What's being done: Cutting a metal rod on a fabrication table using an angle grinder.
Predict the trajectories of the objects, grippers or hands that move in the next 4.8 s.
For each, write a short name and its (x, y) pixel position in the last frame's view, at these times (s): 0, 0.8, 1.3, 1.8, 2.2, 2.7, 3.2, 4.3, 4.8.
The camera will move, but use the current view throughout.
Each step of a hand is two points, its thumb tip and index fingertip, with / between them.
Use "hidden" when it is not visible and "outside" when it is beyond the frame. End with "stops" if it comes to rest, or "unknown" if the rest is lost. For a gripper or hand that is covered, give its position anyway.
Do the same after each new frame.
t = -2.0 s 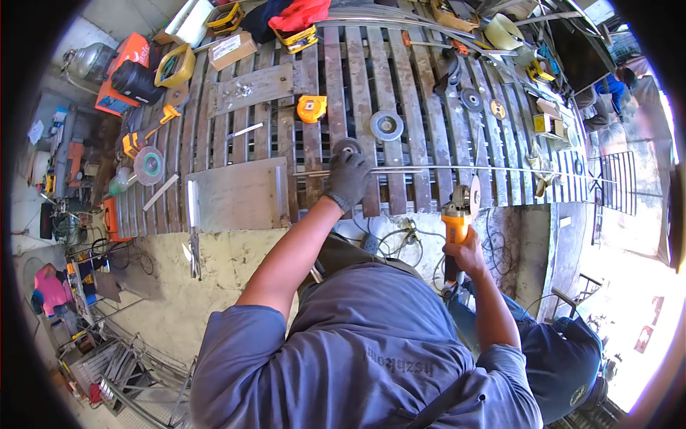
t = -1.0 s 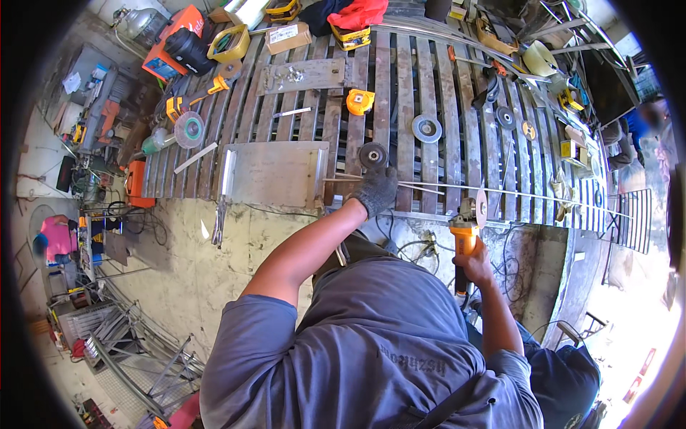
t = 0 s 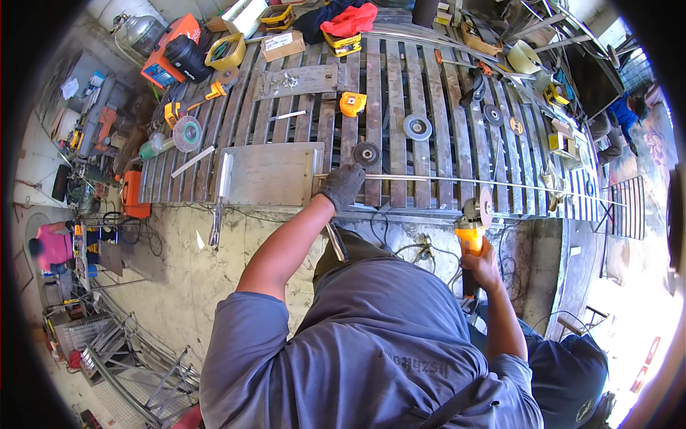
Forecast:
orange angle grinder: (471, 238) (483, 240) (475, 237) (476, 237) (477, 240) (483, 245) (506, 237) (503, 195) (501, 209)
left hand: (354, 180)/(358, 174) (371, 170)/(371, 164) (372, 170)/(368, 166) (370, 170)/(367, 164) (364, 167)/(362, 165) (352, 161)/(352, 162) (427, 212)/(422, 201) (468, 253)/(463, 231) (412, 179)/(413, 169)
right hand: (464, 254)/(468, 244) (476, 258)/(473, 247) (468, 254)/(467, 246) (469, 255)/(468, 248) (470, 257)/(468, 248) (475, 265)/(474, 251) (491, 249)/(494, 235) (493, 192)/(493, 189) (490, 216)/(490, 213)

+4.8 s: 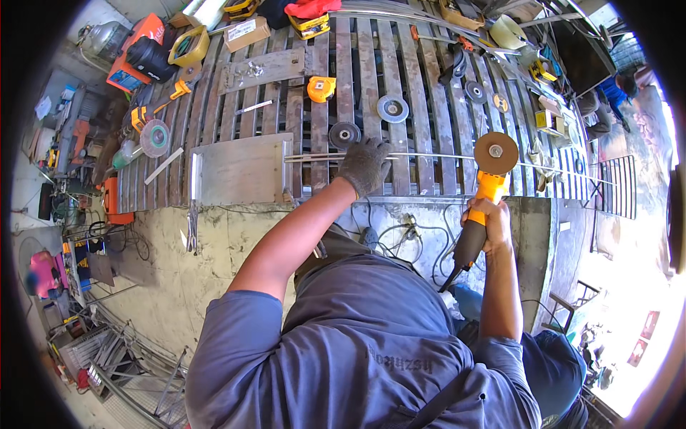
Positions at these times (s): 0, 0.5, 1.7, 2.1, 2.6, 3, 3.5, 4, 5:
orange angle grinder: (487, 195) (477, 206) (471, 207) (473, 206) (478, 214) (479, 216) (481, 219) (478, 212) (459, 211)
long thin metal rod: (467, 158) (456, 158) (447, 163) (447, 163) (454, 164) (454, 164) (461, 163) (454, 161) (477, 161)
left hand: (389, 165)/(390, 153) (389, 158)/(391, 152) (380, 172)/(387, 167) (375, 170)/(383, 161) (369, 169)/(369, 166) (363, 172)/(368, 164) (356, 168)/(363, 159) (364, 166)/(366, 165) (352, 165)/(355, 161)
right hand: (475, 203)/(474, 198) (468, 218)/(466, 212) (460, 219)/(462, 211) (462, 221)/(464, 211) (467, 228)/(468, 216) (467, 231)/(468, 220) (470, 233)/(472, 223) (468, 226)/(469, 217) (446, 213)/(450, 209)

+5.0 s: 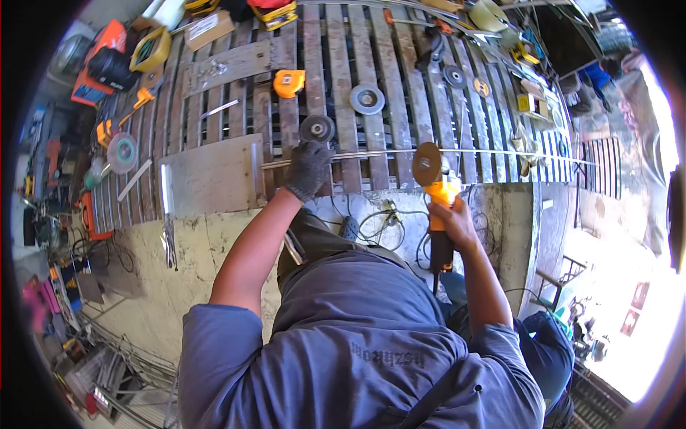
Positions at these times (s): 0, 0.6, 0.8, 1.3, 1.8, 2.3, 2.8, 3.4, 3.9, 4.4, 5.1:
orange angle grinder: (442, 204) (417, 195) (414, 194) (414, 193) (413, 188) (434, 202) (435, 202) (430, 195) (423, 192) stops
long thin metal rod: (459, 150) (442, 149) (437, 150) (434, 149) (434, 149) (452, 149) (453, 150) (446, 151) stops
left hand: (326, 160)/(329, 157) (330, 163)/(328, 155) (331, 164)/(328, 157) (332, 164)/(329, 159) (334, 164)/(330, 160) (331, 162)/(328, 156) (353, 151)/(351, 147) (356, 153)/(353, 152) (360, 155)/(360, 152) stops
right hand: (428, 206)/(432, 201) (405, 200)/(422, 199) (403, 199)/(420, 199) (404, 196)/(420, 196) (402, 193)/(418, 193) (425, 207)/(438, 206) (425, 207)/(440, 203) (421, 203)/(435, 197) (415, 198)/(431, 194) (413, 197)/(428, 195) (411, 194)/(427, 192)

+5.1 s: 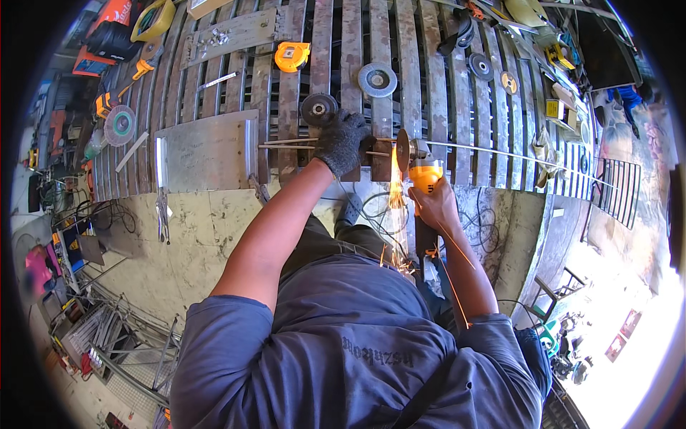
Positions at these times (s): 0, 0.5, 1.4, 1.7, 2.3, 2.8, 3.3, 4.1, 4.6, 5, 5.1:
long thin metal rod: (454, 146) (454, 146) (453, 145) (453, 145) (454, 145) (455, 145) (454, 145) (458, 146) (460, 146) (520, 157) (520, 157)
right hand: (414, 189)/(433, 188) (412, 188)/(429, 186) (415, 189)/(424, 187) (415, 192)/(422, 187) (415, 190)/(430, 187) (412, 187)/(418, 180) (411, 189)/(415, 181) (415, 185)/(425, 183) (418, 186)/(428, 179) (415, 190)/(426, 189) (413, 192)/(426, 189)

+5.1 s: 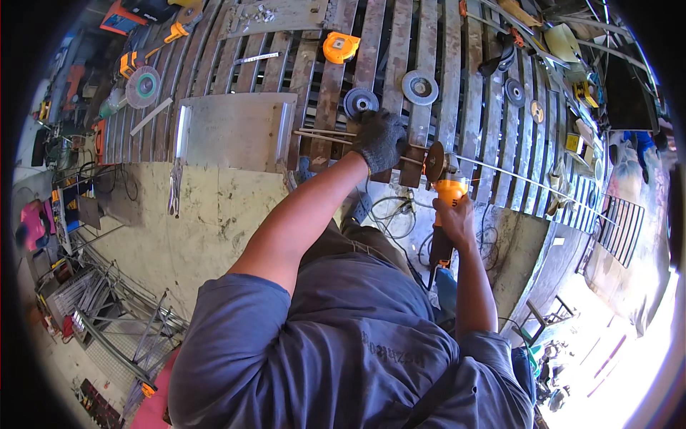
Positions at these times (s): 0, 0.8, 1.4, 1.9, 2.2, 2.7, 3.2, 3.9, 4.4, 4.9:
orange angle grinder: (449, 196) (477, 214) (461, 197) (451, 197) (467, 210) (401, 227) (367, 231) (411, 269) stops
short metal rod: (359, 145) (372, 137) stops
short metal rod: (364, 137) (388, 146) (378, 166) (362, 167) (317, 156) (298, 173) (272, 181) (238, 145) stops
left hand: (403, 145)/(398, 143) (420, 144)/(416, 139) (409, 156)/(401, 150) (391, 156)/(384, 144) (362, 158)/(367, 147) (311, 165)/(312, 172) (294, 183)/(299, 180) (267, 156)/(271, 149) (268, 160)/(270, 153) (268, 154)/(270, 150)
right hand: (436, 202)/(447, 201) (464, 219)/(479, 213) (446, 207)/(471, 196) (436, 208)/(462, 197) (454, 217)/(460, 207) (388, 237)/(422, 225) (353, 244)/(387, 236) (396, 266)/(418, 264) (397, 272)/(421, 271) (396, 276)/(418, 275)

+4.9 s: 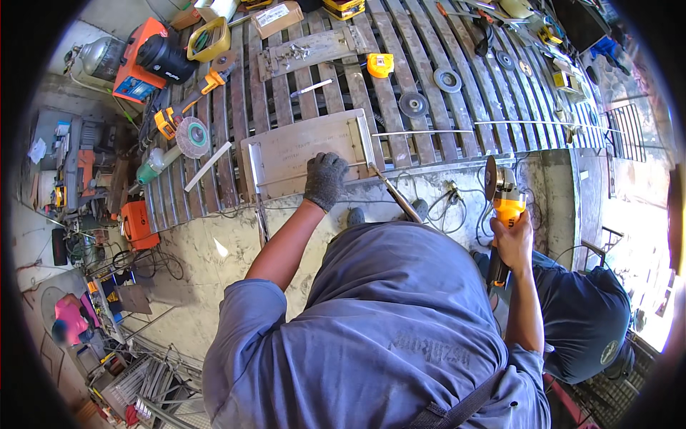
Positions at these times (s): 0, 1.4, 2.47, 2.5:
orange angle grinder: (507, 214) (502, 217) (513, 229) (513, 229)
short metal rod: (316, 173) (314, 174) (304, 128) (304, 128)
left hand: (345, 171)/(345, 167) (344, 174)/(344, 168) (331, 130)/(332, 126) (331, 129)/(332, 125)
right hand: (498, 219)/(510, 215) (493, 221)/(504, 216) (503, 235)/(514, 229) (503, 234)/(513, 229)

